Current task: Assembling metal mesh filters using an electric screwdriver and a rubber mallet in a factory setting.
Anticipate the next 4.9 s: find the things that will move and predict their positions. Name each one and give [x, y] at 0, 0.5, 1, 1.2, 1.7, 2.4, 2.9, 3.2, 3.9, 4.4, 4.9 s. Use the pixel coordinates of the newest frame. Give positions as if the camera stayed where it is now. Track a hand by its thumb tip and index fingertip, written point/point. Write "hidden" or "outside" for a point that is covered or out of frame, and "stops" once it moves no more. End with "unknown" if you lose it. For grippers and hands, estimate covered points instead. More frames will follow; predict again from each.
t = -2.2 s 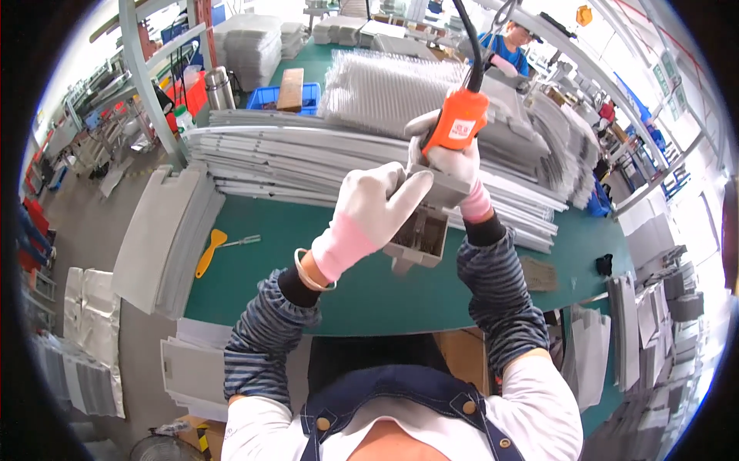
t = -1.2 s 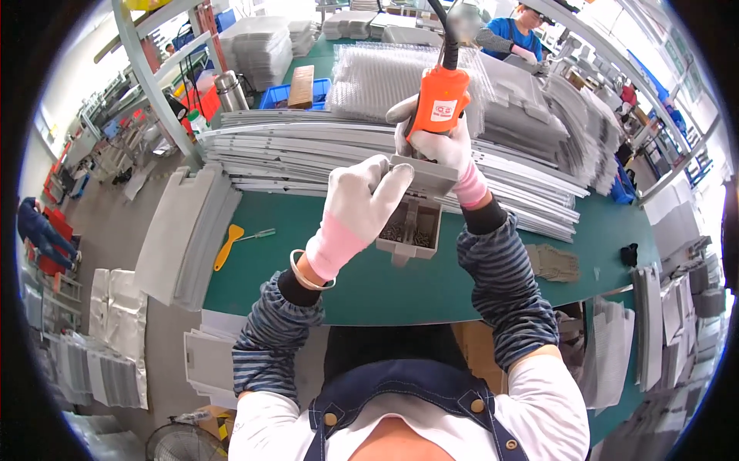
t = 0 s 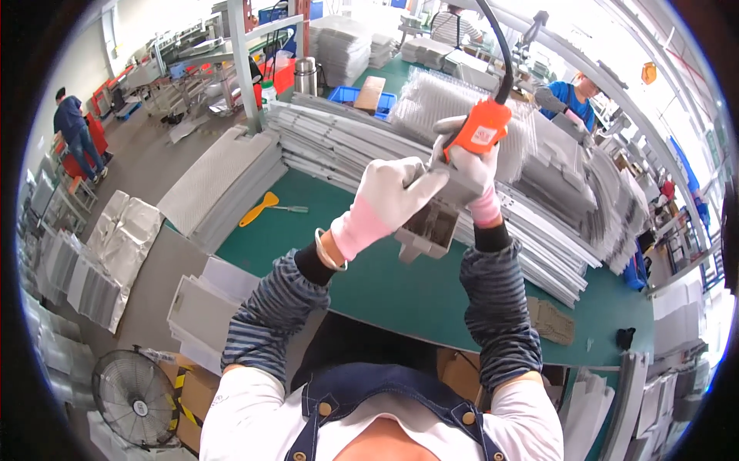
orange electric screwdriver with grey screw feeder box: [471, 148] [488, 117] [501, 98] [494, 98] [485, 100] [490, 126] [490, 119] [542, 96] [586, 88] [586, 88] [571, 89]
left hand: [440, 177]/[424, 184] [440, 162]/[425, 172] [465, 146]/[436, 152] [459, 144]/[432, 151] [450, 133]/[432, 140] [454, 171]/[441, 176] [449, 152]/[437, 160] [350, 118]/[341, 111] [271, 151]/[258, 136] [297, 128]/[287, 105] [503, 109]/[472, 62]
right hand: [449, 147]/[438, 127] [463, 124]/[450, 98] [479, 94]/[471, 77] [472, 95]/[461, 81] [464, 99]/[454, 90] [469, 124]/[458, 109] [470, 118]/[456, 104] [527, 83]/[522, 87] [499, 132]/[496, 121] [579, 137]/[566, 129] [541, 65]/[542, 70]

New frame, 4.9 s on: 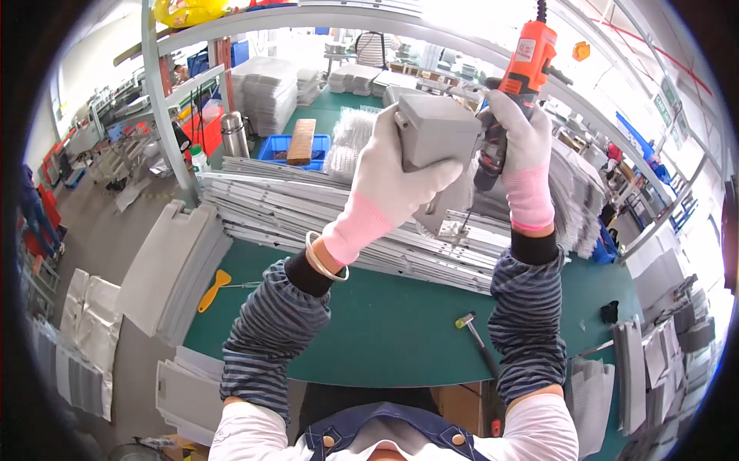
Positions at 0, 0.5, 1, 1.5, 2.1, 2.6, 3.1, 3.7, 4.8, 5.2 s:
orange electric screwdriver with grey screw feeder box: [514, 98] [474, 134] [461, 166] [465, 173] [491, 126] [470, 154] [446, 168] [443, 178] [419, 161] [409, 156]
left hand: [454, 161]/[410, 105] [410, 230]/[391, 198] [397, 216]/[383, 204] [394, 238]/[381, 197] [409, 217]/[386, 166] [402, 243]/[378, 207] [408, 249]/[372, 219] [401, 255]/[366, 224] [398, 229]/[364, 206] [387, 223]/[357, 204]
right hand: [491, 95]/[492, 98] [458, 149]/[460, 133] [433, 182]/[443, 155] [435, 185]/[447, 158] [426, 162]/[439, 92] [465, 177]/[445, 164] [447, 197]/[426, 169] [434, 204]/[413, 180] [415, 193]/[399, 172] [404, 190]/[390, 169]

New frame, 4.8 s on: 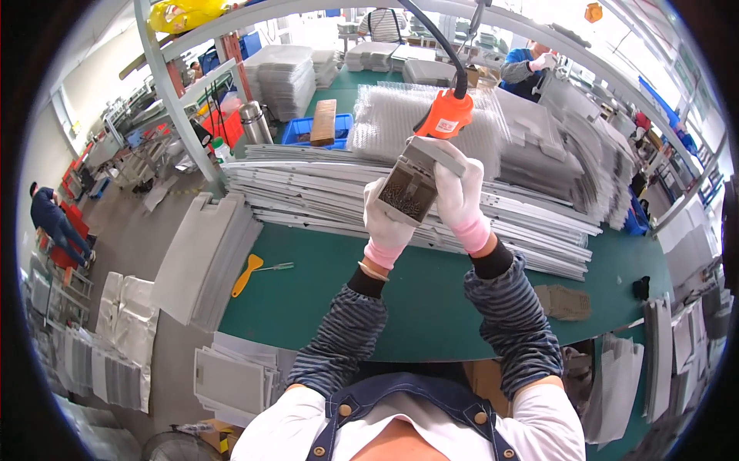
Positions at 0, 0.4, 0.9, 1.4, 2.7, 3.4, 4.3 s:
orange electric screwdriver with grey screw feeder box: [438, 131] [425, 127] [413, 126] [432, 111] [500, 62] [527, 84] [505, 164]
left hand: [422, 201]/[386, 180] [411, 196]/[379, 178] [406, 198]/[367, 181] [410, 197]/[376, 171] [421, 137]/[413, 117] [258, 174]/[237, 164] [238, 206]/[224, 192]
right hand: [433, 163]/[415, 143] [421, 161]/[406, 141] [410, 168]/[399, 147] [430, 149]/[415, 129] outside [512, 20]/[499, 33] [446, 163]/[436, 121]

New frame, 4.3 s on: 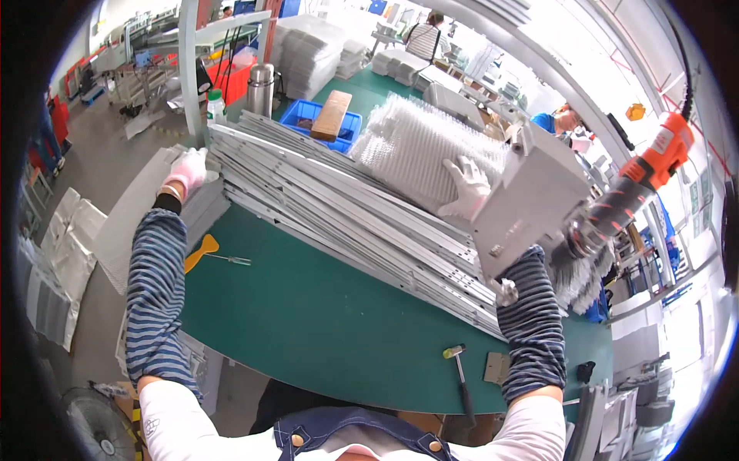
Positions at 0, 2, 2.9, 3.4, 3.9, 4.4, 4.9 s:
notched metal mesh filter panel: hidden [344, 355] [369, 355] [351, 347] [354, 350] [358, 362] [363, 358]
thin single metal mesh sheet: hidden [455, 377] hidden hidden [616, 447] hidden hidden
left hand: [212, 175]/[203, 153] [320, 263]/[345, 265] [358, 271]/[376, 266] [335, 266]/[350, 263] [336, 265]/[348, 265] [341, 274]/[362, 270] [339, 261]/[361, 269]
right hand: [446, 208]/[453, 162] [492, 395]/[490, 379] [407, 378]/[406, 360] [540, 437]/[552, 425] outside [400, 367]/[400, 354] [401, 364]/[411, 352]

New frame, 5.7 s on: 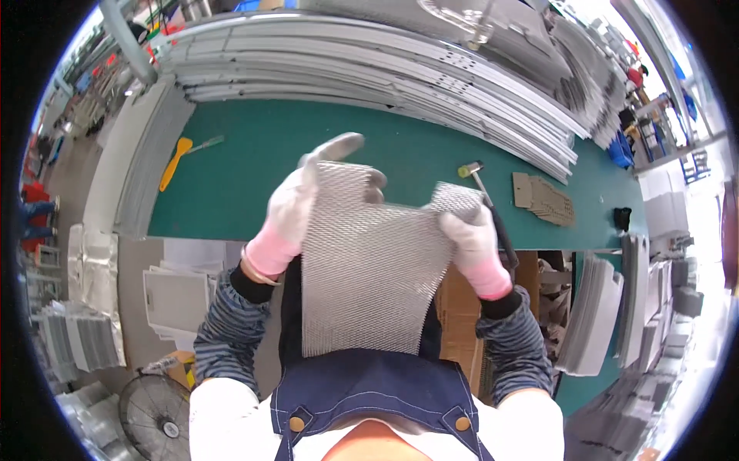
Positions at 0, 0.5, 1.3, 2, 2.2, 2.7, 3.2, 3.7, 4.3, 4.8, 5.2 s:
notched metal mesh filter panel: [372, 267] [383, 251] [358, 259] [362, 253] [365, 241] [368, 242] [368, 242] [371, 242] [363, 253] [359, 240] [291, 110]
small flat grey-brown plate: [522, 190] [496, 171] [430, 131] [377, 156] [378, 156] [384, 165] [370, 175] [374, 171] [362, 171] [359, 160] outside
small green-handled screwdriver: [206, 144] [206, 144] [206, 144] [206, 144] [206, 144] [206, 144] [206, 144] [206, 144] [206, 144] [206, 144] [244, 155]
left hand: [311, 153]/[355, 149] [386, 195]/[388, 189] [375, 207]/[410, 176] [378, 203]/[408, 183] [370, 195]/[392, 175] [353, 170]/[354, 171] [351, 168]/[354, 164] [351, 166]/[355, 162] [347, 206]/[342, 166] [337, 165]/[342, 166] [257, 115]/[249, 87]
right hand: [439, 219]/[433, 201] [503, 170]/[517, 182] [442, 148]/[436, 134] [393, 160]/[381, 153] [391, 163]/[377, 155] [396, 172]/[383, 165] [380, 207]/[374, 187] [383, 205]/[383, 196] [359, 205]/[369, 162] [375, 181]/[369, 171] [418, 35]/[406, 39]

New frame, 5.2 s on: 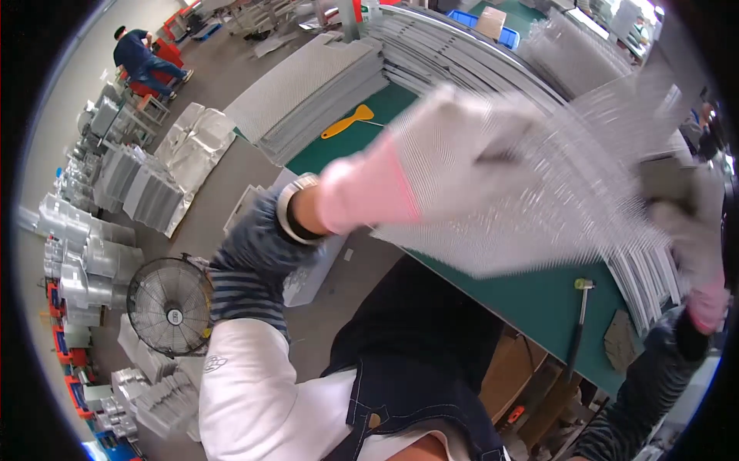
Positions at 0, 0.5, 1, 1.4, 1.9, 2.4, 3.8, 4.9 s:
notched metal mesh filter panel: [543, 190] [477, 237] [480, 229] [481, 231] [470, 237] [470, 236] [532, 258] [482, 304]
small flat grey-brown plate: [666, 184] [521, 297] [518, 289] [516, 290] [513, 293] [514, 291] [588, 164] [524, 249]
small green-handled screwdriver: [433, 163] [474, 216] [510, 268] [503, 281] [494, 294] hidden [342, 140] [342, 140]
left hand: [525, 178]/[530, 148] [404, 119]/[389, 112] [498, 278]/[508, 267] [490, 294]/[506, 281] [473, 310]/[497, 294] [420, 244]/[433, 232] [474, 186]/[480, 161] [495, 272]/[510, 232]
right hand: [648, 208]/[631, 187] [532, 321]/[528, 302] [515, 311]/[524, 290] [514, 310]/[523, 289] [511, 313]/[521, 291] [512, 313]/[522, 292] [520, 341]/[529, 309] [511, 277]/[539, 239]

